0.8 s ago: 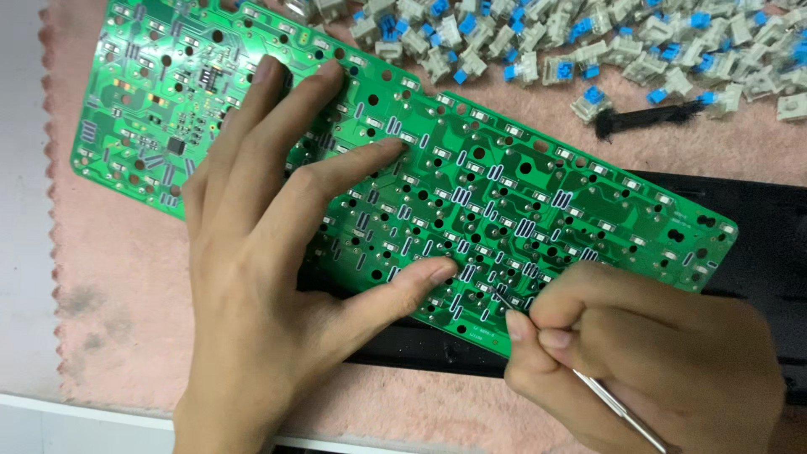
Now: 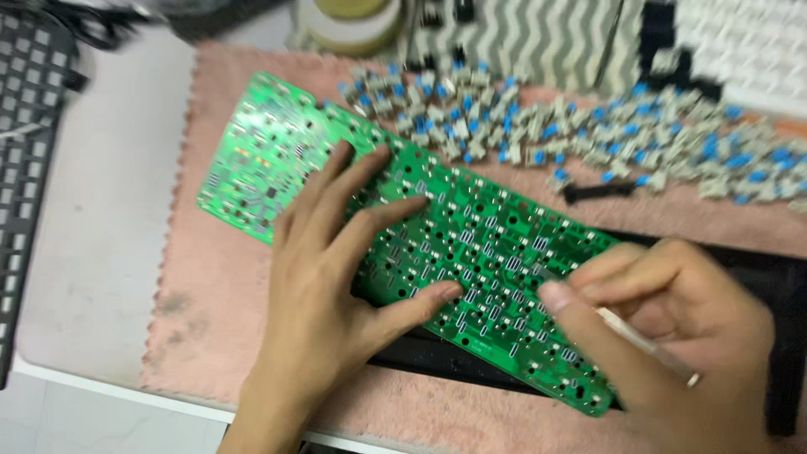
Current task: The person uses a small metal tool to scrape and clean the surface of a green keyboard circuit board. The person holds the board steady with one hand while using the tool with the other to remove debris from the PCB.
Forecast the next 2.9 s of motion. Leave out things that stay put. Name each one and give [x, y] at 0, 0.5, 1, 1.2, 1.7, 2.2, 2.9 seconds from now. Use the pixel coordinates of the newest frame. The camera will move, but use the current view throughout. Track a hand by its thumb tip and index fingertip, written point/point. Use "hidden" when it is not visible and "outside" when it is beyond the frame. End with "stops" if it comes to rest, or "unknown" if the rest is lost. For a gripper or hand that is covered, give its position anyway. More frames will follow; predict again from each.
small silver metal tool: [624, 330] [688, 355] [744, 430] [703, 420] [612, 398] hidden hidden
left hand: [457, 292]/[424, 207] [453, 309]/[427, 229] [482, 341]/[479, 276] [501, 350]/[502, 287] [509, 366]/[507, 276] [509, 338]/[502, 258] [513, 326]/[501, 257]
right hand: [548, 294]/[594, 311] [620, 337]/[628, 316] [650, 380]/[648, 368] [654, 392]/[644, 363] [558, 373]/[559, 374] [548, 336]/[546, 335] [555, 340]/[536, 328]

